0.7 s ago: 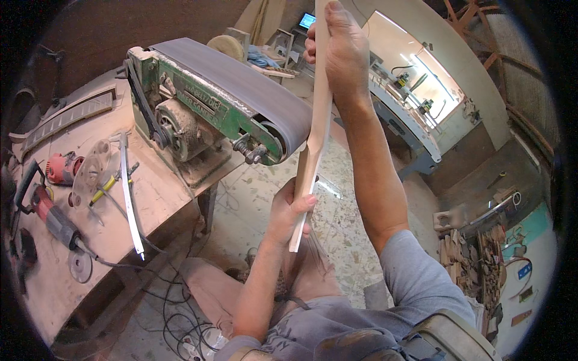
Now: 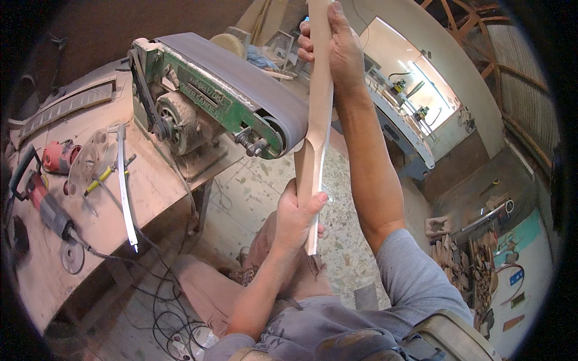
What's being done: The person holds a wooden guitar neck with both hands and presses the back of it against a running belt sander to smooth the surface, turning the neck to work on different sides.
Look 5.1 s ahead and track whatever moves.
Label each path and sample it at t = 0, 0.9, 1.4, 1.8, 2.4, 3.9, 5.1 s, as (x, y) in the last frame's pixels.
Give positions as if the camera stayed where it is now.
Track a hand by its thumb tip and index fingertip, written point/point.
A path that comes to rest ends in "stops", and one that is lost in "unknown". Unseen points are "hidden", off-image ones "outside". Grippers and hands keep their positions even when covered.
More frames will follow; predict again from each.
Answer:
wooden guitar neck: (320, 101) (345, 107) (364, 151) (325, 157) (265, 93) (268, 93) (231, 111)
left hand: (327, 190)/(315, 183) (341, 189)/(331, 185) (322, 235)/(300, 226) (208, 257)/(209, 247) (148, 197)/(136, 175) (115, 155)/(108, 193) (40, 232)/(65, 282)
right hand: (341, 5)/(311, 18) (347, 48)/(342, 50) (394, 109)/(376, 109) (379, 114)/(355, 117) (321, 60)/(302, 65) (332, 66)/(316, 63) (307, 77)/(288, 79)

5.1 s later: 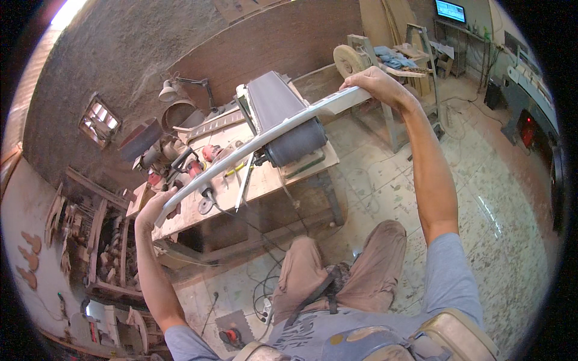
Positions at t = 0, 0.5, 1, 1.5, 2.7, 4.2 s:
wooden guitar neck: (269, 135) (293, 115) (329, 102) (320, 103) (322, 108) (316, 112)
left hand: (173, 186)/(179, 206) (220, 152)/(216, 156) (260, 129)/(250, 119) (253, 137)/(250, 128) (257, 136)/(251, 143) (256, 139)/(248, 161)
right hand: (348, 83)/(343, 89) (392, 61)/(382, 59) (414, 56)/(406, 56) (407, 54)/(399, 52) (412, 54)/(406, 56) (412, 50)/(408, 58)

